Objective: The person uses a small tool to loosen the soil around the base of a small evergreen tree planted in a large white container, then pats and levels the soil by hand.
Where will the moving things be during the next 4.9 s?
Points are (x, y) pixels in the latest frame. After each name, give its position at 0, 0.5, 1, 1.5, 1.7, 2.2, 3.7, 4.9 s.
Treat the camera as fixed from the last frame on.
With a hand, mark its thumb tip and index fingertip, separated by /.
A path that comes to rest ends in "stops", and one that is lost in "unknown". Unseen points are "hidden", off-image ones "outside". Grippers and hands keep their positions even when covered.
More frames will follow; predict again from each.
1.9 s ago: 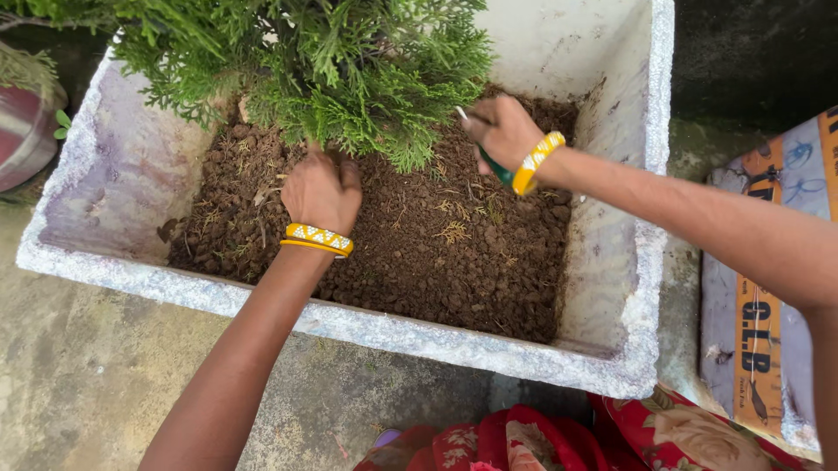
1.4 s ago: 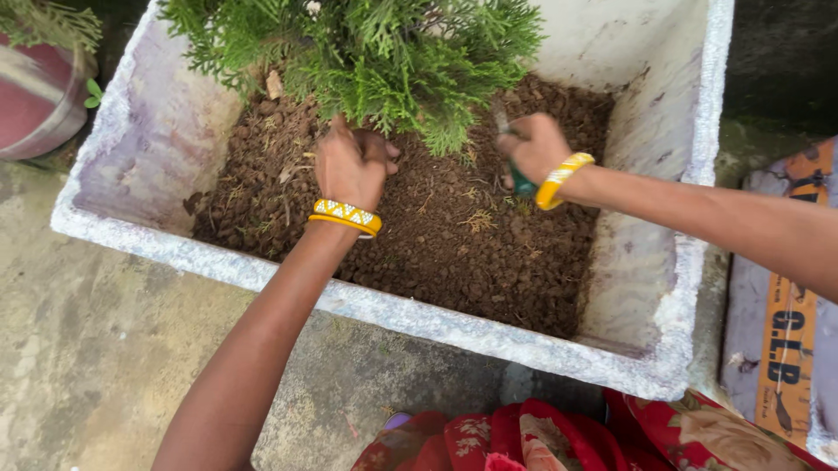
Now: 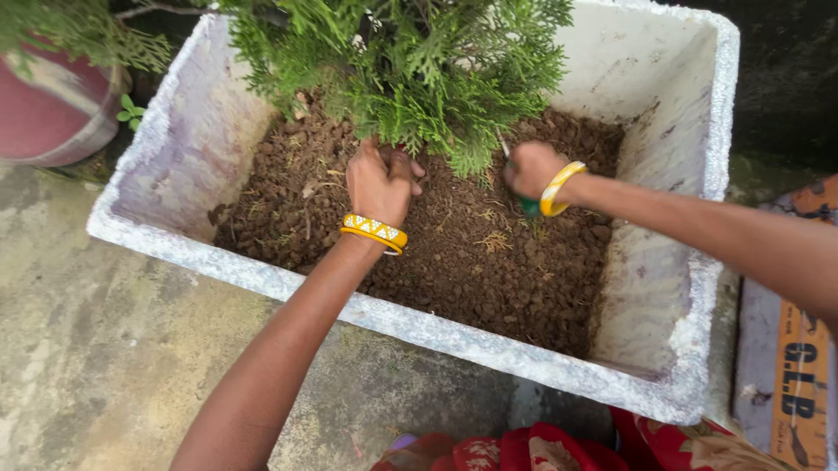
green-handled screwdriver: (508, 154) (524, 156) (493, 210) (393, 224) (396, 220) (432, 228) hidden hidden
left hand: (390, 151)/(391, 147) (409, 162)/(408, 157) (508, 231)/(504, 222) (381, 254)/(380, 244) (380, 245)/(386, 234) (414, 258)/(408, 191) (283, 212)/(256, 167) (268, 215)/(234, 159)
right hand: (513, 166)/(524, 173) (520, 167)/(517, 164) (529, 204)/(506, 194) (565, 72)/(533, 134) (525, 156)/(562, 162) (459, 234)/(455, 253) (379, 176)/(381, 171) (332, 188)/(337, 183)

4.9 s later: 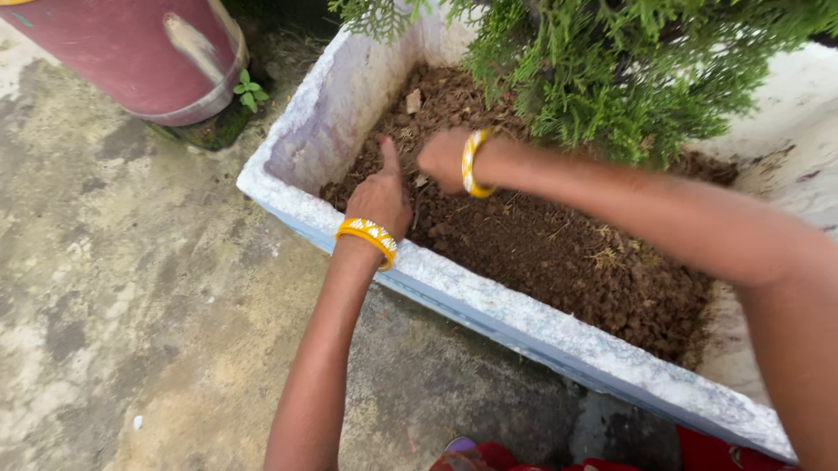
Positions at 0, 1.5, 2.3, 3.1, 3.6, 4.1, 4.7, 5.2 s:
green-handled screwdriver: hidden (421, 205) (430, 223) (429, 215) (461, 146) hidden hidden hidden
left hand: (395, 193)/(377, 135) (385, 174)/(341, 124) (387, 173)/(351, 129) (392, 173)/(357, 129) (396, 180)/(367, 134) (399, 187)/(380, 142) (394, 188)/(385, 142) (393, 187)/(387, 141)
right hand: (450, 178)/(453, 174) (461, 213)/(420, 201) (457, 226)/(438, 219) (483, 226)/(439, 209) (478, 168)/(477, 159) (480, 133)/(487, 130) (472, 146)/(482, 141) (480, 146)/(486, 140)

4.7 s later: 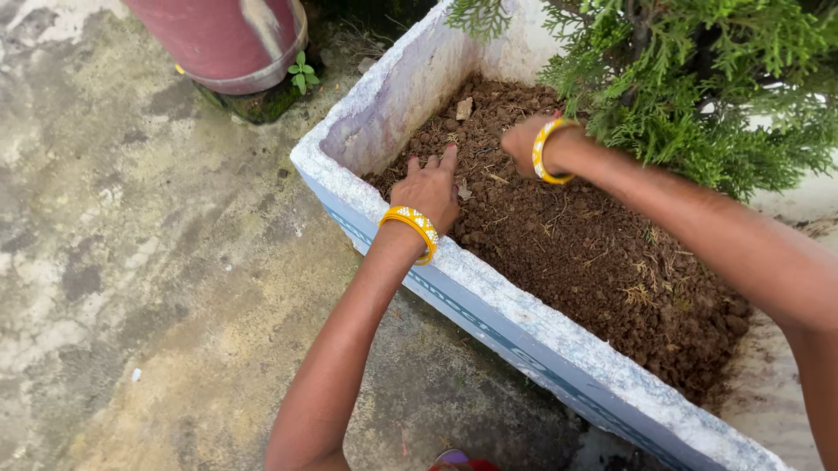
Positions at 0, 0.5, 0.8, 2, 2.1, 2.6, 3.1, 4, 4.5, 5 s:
green-handled screwdriver: hidden hidden hidden (515, 209) (510, 203) (512, 220) (507, 230) (502, 249) (535, 247) (577, 178)
left hand: (447, 189)/(447, 142) (447, 188)/(449, 142) (449, 187)/(451, 143) (444, 195)/(451, 145) (444, 194)/(450, 146) (443, 195)/(448, 150) (438, 199)/(449, 151) (457, 202)/(453, 149) (436, 200)/(453, 147) (443, 199)/(456, 155)
right hand: (528, 162)/(537, 158) (535, 162)/(541, 157) (543, 169)/(546, 166) (538, 223)/(519, 207) (529, 220)/(510, 199) (544, 235)/(511, 215) (543, 244)/(510, 222) (544, 259)/(504, 247) (580, 266)/(537, 242) (613, 214)/(584, 179)

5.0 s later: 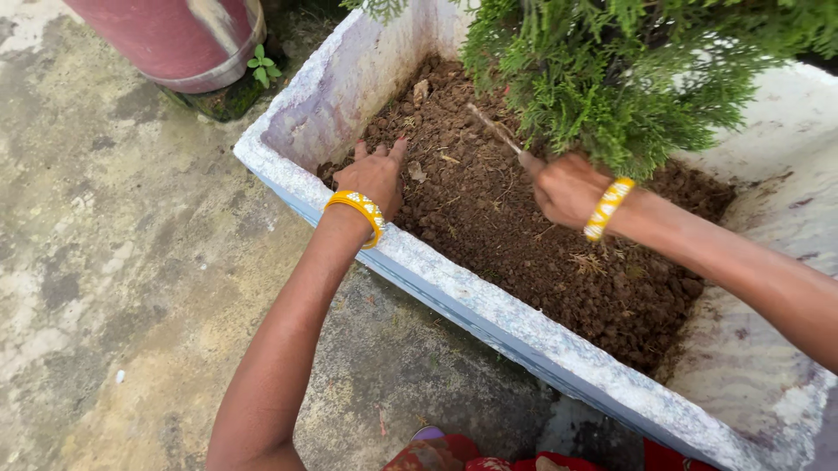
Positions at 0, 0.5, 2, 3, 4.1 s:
green-handled screwdriver: (522, 154) (537, 161) (498, 179) (536, 171) (539, 177)
left hand: (389, 183)/(400, 138) (393, 183)/(402, 141) (403, 191)/(405, 142) (394, 187)/(398, 140) (539, 196)/(533, 177)
right hand: (558, 187)/(529, 155) (559, 186)/(535, 161) (530, 196)/(512, 188) (558, 201)/(536, 176) (546, 200)/(535, 175)

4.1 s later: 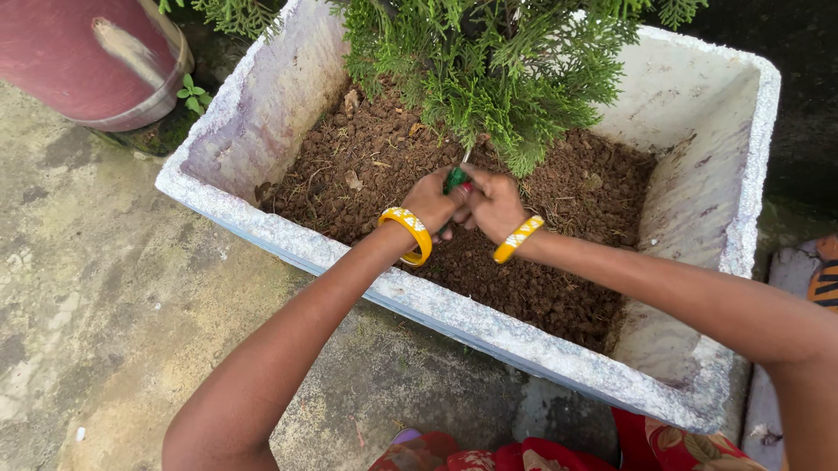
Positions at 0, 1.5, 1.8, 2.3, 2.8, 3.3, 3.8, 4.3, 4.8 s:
green-handled screwdriver: (461, 170) (461, 176) (433, 172) (420, 174) (452, 175) (536, 196) (555, 158) (548, 148) hidden
left hand: (462, 189)/(457, 170) (438, 201)/(438, 164) (414, 198)/(422, 165) (401, 196)/(412, 167) (431, 206)/(440, 170) (511, 212)/(500, 181) (466, 171)/(467, 155) (469, 183)/(468, 166) (471, 185)/(469, 170)
right hand: (471, 191)/(457, 168) (474, 188)/(460, 173) (457, 184)/(441, 159) (449, 182)/(434, 171) (473, 191)/(464, 164) (534, 192)/(529, 205) (553, 156)/(553, 163) (541, 147)/(545, 156) (547, 165)/(547, 156)

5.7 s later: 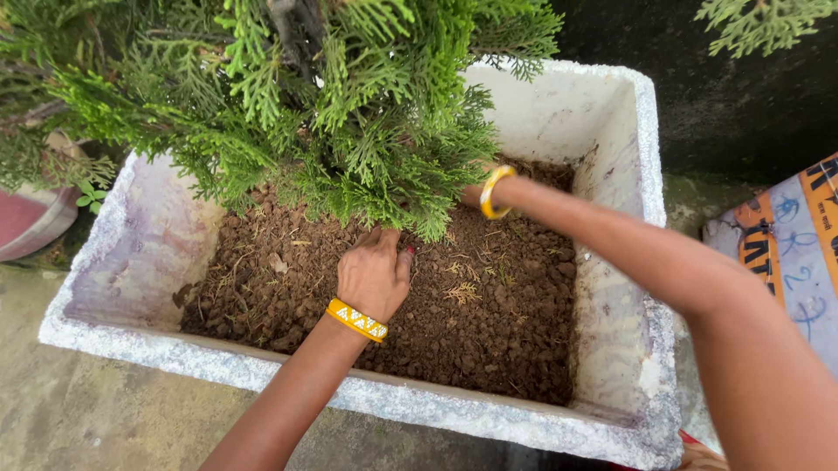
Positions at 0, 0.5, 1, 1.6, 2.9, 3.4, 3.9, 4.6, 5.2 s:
green-handled screwdriver: hidden hidden hidden (501, 193) hidden hidden hidden (487, 197) (523, 202)
left hand: (405, 252)/(395, 239) (405, 255)/(394, 237) (405, 246)/(399, 233) (412, 251)/(415, 229) (410, 245)/(379, 187) (374, 238)/(289, 186) (381, 239)/(302, 183) (403, 238)/(387, 194) (419, 265)/(430, 233)
right hand: (478, 201)/(462, 186) (484, 186)/(488, 188) (495, 184)/(509, 188) (495, 191)/(475, 177) (449, 158)/(441, 143) (450, 155)/(446, 145) (454, 140)/(455, 134) (474, 186)/(480, 188) (544, 219)/(522, 192)

